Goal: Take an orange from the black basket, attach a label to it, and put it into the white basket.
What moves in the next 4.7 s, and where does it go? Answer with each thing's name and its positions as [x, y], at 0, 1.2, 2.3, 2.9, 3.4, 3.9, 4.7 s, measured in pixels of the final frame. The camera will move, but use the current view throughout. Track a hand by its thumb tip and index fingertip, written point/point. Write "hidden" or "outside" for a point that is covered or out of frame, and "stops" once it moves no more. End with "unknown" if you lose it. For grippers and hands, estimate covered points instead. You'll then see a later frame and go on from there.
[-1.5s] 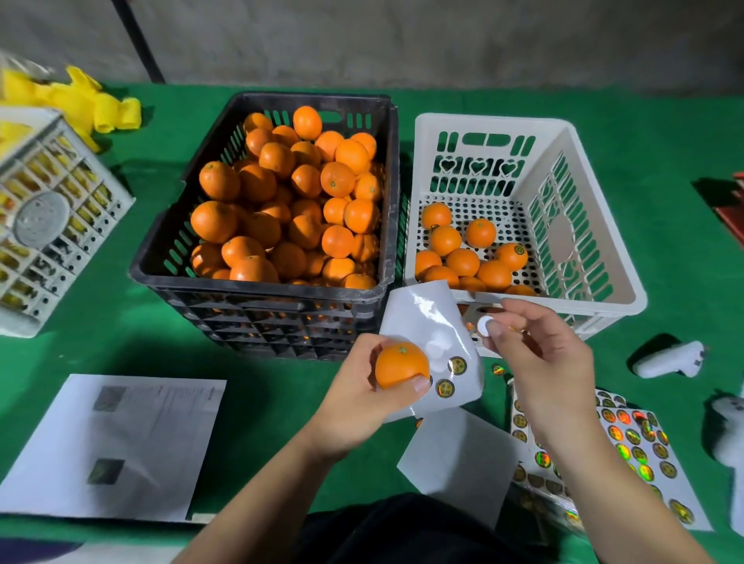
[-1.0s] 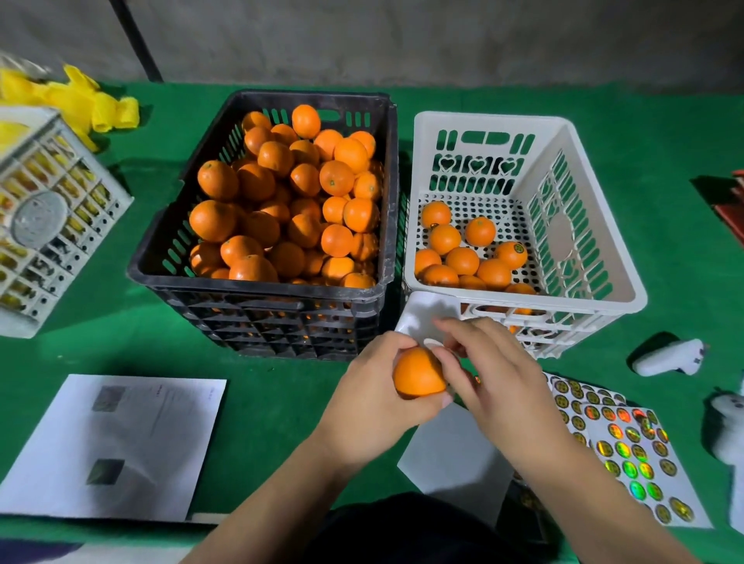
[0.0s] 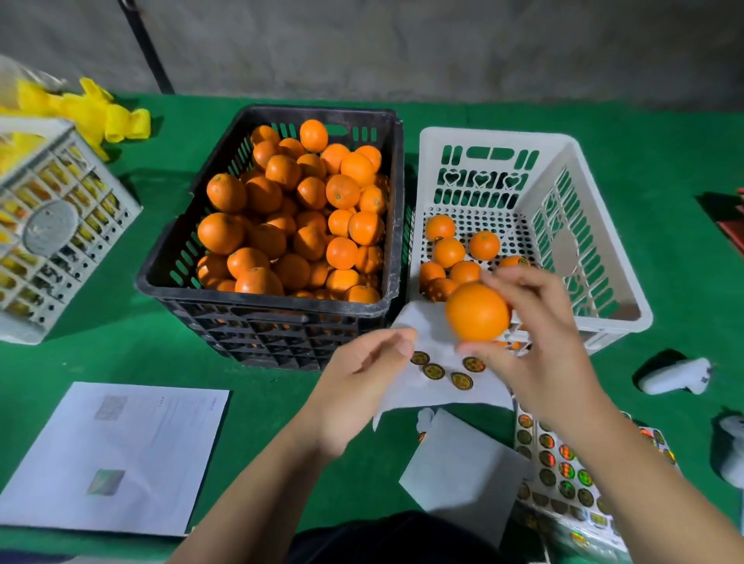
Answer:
orange: [363, 295] hidden [379, 334] [407, 347] [414, 348] [410, 343] [462, 292]
white sticker backing sheet: [439, 366] [451, 283] [435, 304] [440, 283] [446, 279] [404, 260] [345, 233]
left hand: [411, 340]/[420, 329] [357, 277]/[359, 263] [379, 335]/[412, 310] [435, 373]/[424, 311] [432, 383]/[417, 313] [459, 379]/[400, 304] [392, 328]/[343, 257]
right hand: [457, 348]/[479, 277] [477, 313]/[471, 290] [467, 320]/[460, 287] [450, 342]/[451, 319] [468, 329]/[480, 323] [428, 354]/[458, 373] [471, 306]/[479, 284]

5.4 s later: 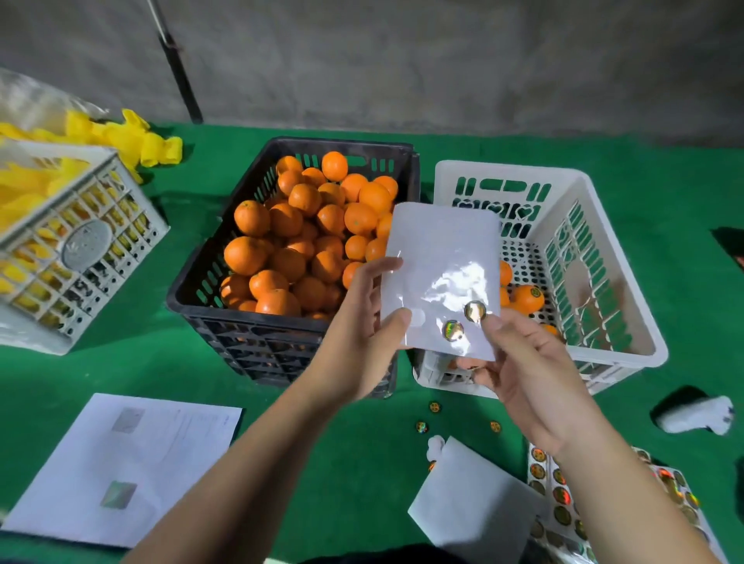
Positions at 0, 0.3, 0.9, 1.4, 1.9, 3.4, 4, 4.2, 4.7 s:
orange: [353, 274] [352, 282] [348, 298] [344, 313] [389, 355] [420, 379] [414, 376] [430, 374] [529, 284]
white sticker backing sheet: [443, 279] [466, 277] [461, 284] [458, 276] [468, 284] [439, 312] [441, 321] [445, 315] [427, 329]
round holographic sticker: [474, 312] [490, 308] [488, 319] [490, 309] [484, 331] hidden hidden hidden hidden
round holographic sticker: [452, 331] [469, 318] [470, 330] [469, 324] hidden hidden hidden hidden [464, 365]
left hand: [404, 312]/[403, 265] [374, 228]/[381, 227] [350, 288]/[367, 256] [348, 282]/[377, 273] [431, 355]/[434, 316] [465, 409]/[437, 356] [442, 387]/[436, 367] [457, 389]/[449, 355] [405, 348]/[403, 341]
right hand: [484, 326]/[470, 317] [501, 321]/[493, 311] [496, 330]/[496, 322] [501, 321]/[491, 309] [485, 342]/[491, 321] [444, 375]/[449, 365] [437, 423]/[433, 355] [438, 401]/[449, 341] [515, 315]/[548, 258]

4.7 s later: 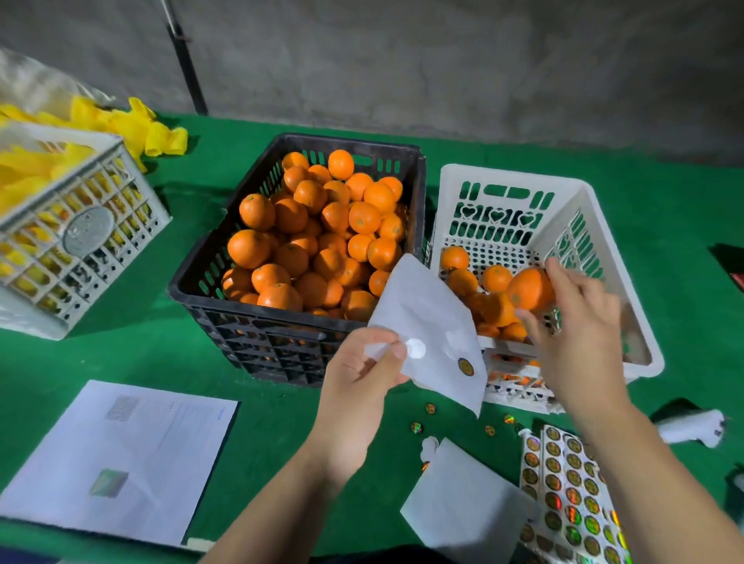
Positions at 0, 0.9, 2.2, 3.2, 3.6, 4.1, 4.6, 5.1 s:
orange: [280, 299] hidden [416, 410] [429, 439] [427, 401] [419, 397] [494, 327] [480, 313]
white sticker backing sheet: [430, 329] [449, 311] [438, 336] [448, 354] [437, 309] [397, 321] [441, 382] [466, 412]
round holographic sticker: [465, 366] [466, 339] [474, 364] [500, 353] [512, 348] hidden hidden hidden
left hand: [407, 347]/[406, 340] [308, 306]/[290, 281] [425, 369]/[447, 366] [456, 407]/[466, 369] [435, 361]/[441, 356] [409, 354]/[444, 365] [423, 370]/[427, 370] [447, 407]/[443, 415]
right hand: [516, 319]/[551, 265] [467, 342]/[464, 324] [473, 379]/[467, 344] [494, 376]/[461, 357] [524, 358]/[521, 353] [424, 437]/[417, 371] [483, 361]/[504, 311] [487, 347]/[479, 323]

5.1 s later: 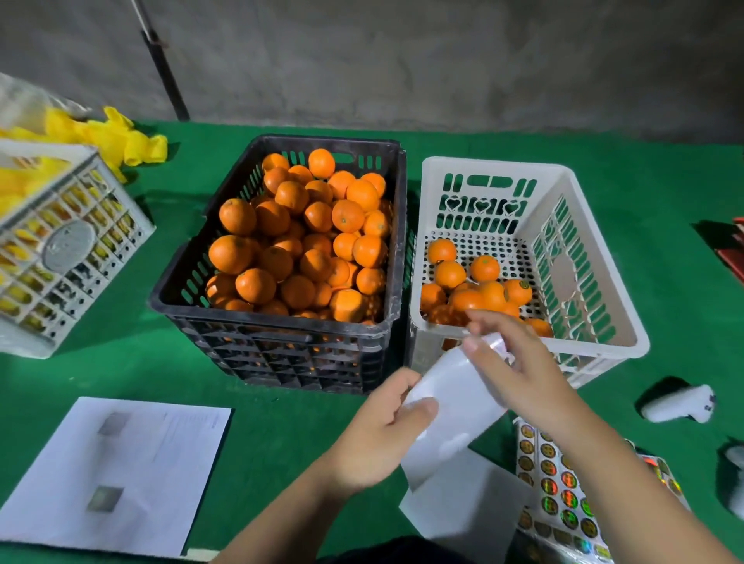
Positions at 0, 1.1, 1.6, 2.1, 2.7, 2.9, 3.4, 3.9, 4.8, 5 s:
orange: [230, 255] [229, 253] [347, 284] [382, 329] [393, 399] [393, 417] [387, 400] [389, 401] [413, 380] [416, 380]
white sticker backing sheet: [453, 405] [446, 442] hidden hidden hidden hidden hidden hidden hidden hidden
white backing sheet with clustered stickers: hidden hidden [459, 449] [462, 464] [467, 447] [475, 436] [464, 371] [465, 359] [461, 327] [465, 326]
left hand: [434, 401]/[431, 409] [295, 282]/[273, 258] [379, 301]/[349, 258] [410, 351]/[389, 297] [436, 391]/[420, 337] [426, 372]/[421, 386] [399, 356]/[401, 363] [404, 355]/[407, 363] [437, 380]/[435, 349] [438, 373]/[432, 342]
right hand: [470, 339]/[463, 315] [467, 410]/[464, 407] [443, 495]/[437, 484] [488, 437]/[498, 428] [482, 380]/[477, 370] [474, 375]/[469, 368] [474, 387]/[496, 351] [477, 376]/[473, 360] [428, 392]/[435, 411] [442, 386]/[437, 405]

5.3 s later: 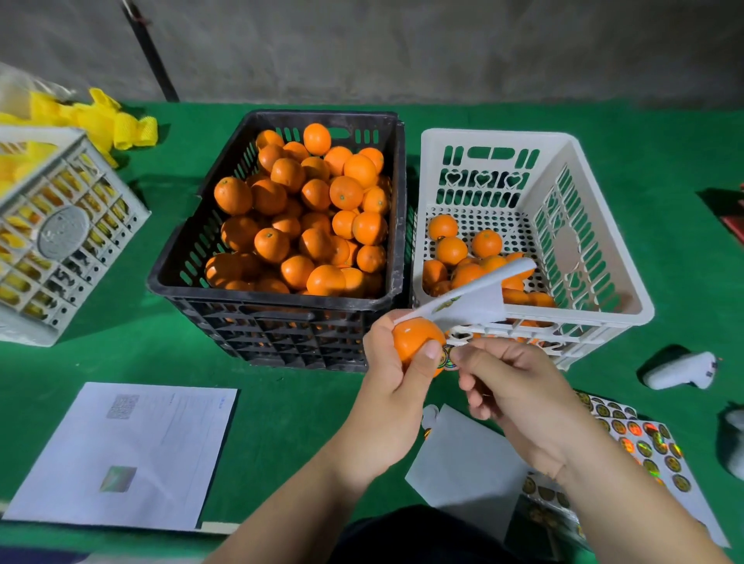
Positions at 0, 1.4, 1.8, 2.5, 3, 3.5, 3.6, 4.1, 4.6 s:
orange: [417, 343] [434, 327] [503, 259] hidden hidden hidden hidden hidden hidden
orange: [325, 283] [325, 283] hidden hidden [332, 215] [402, 327] [404, 331] [414, 331] [432, 345]
white backing sheet with clustered stickers: [467, 297] [467, 241] [388, 265] [457, 296] [457, 314] [456, 328] [465, 322] [440, 289] [455, 287]
round holographic sticker: hidden [509, 281] [576, 219] [534, 235] [529, 250] [552, 267] [567, 280] [452, 331] [454, 356]
left hand: [434, 345]/[422, 318] [389, 297]/[449, 293] [331, 274]/[342, 259] [342, 276]/[350, 262] [347, 201]/[342, 214] [423, 332]/[418, 307] [419, 344]/[412, 304] [456, 365]/[413, 293] [465, 394]/[433, 299]
right hand: [455, 353]/[458, 374] [451, 329]/[492, 279] [512, 241]/[569, 219] [490, 289]/[517, 249] [490, 304]/[517, 264] [524, 291]/[539, 273] [551, 284]/[552, 278] [444, 338]/[460, 356] [459, 355]/[423, 332]

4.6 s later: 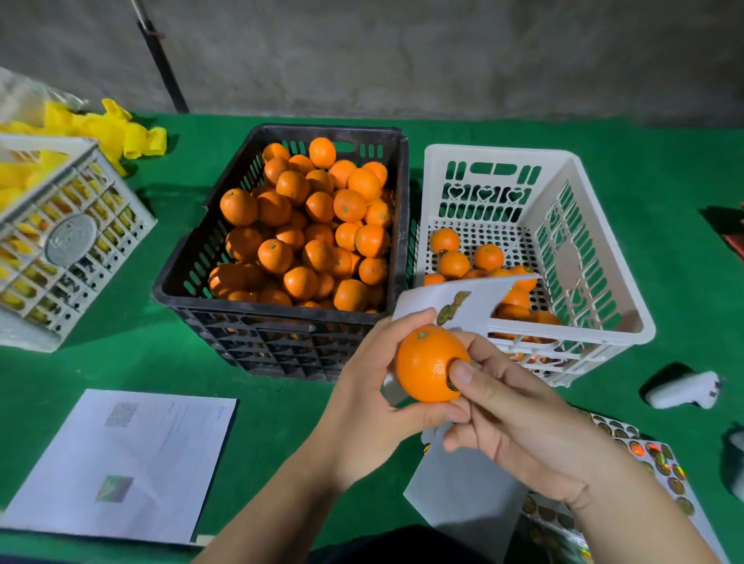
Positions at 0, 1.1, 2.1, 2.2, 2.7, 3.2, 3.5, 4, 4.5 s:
orange: [276, 256] [276, 256] [347, 280] [368, 309] [389, 346] [400, 360] [396, 355] [397, 358] [402, 353]
white backing sheet with clustered stickers: [456, 305] [412, 300] [433, 322] [438, 333] [447, 375] [466, 399] [458, 388] [463, 385] [433, 308]
round holographic sticker: hidden hidden [434, 287] [433, 299] [456, 325] [460, 346] [461, 336] [510, 326] hidden
left hand: [464, 413]/[433, 316] [355, 244]/[353, 216] [362, 255]/[364, 246] [385, 287]/[391, 275] [427, 372]/[403, 334] [440, 395]/[412, 337] [435, 387]/[411, 335] [441, 393]/[407, 334] [459, 379]/[406, 310]
right hand: [458, 374]/[423, 349] [456, 334]/[445, 324] [491, 330]/[473, 316] [498, 335]/[477, 327] [463, 362]/[464, 316] [467, 355]/[471, 351] [470, 350]/[472, 316] [501, 336]/[507, 338] [414, 368]/[420, 367]

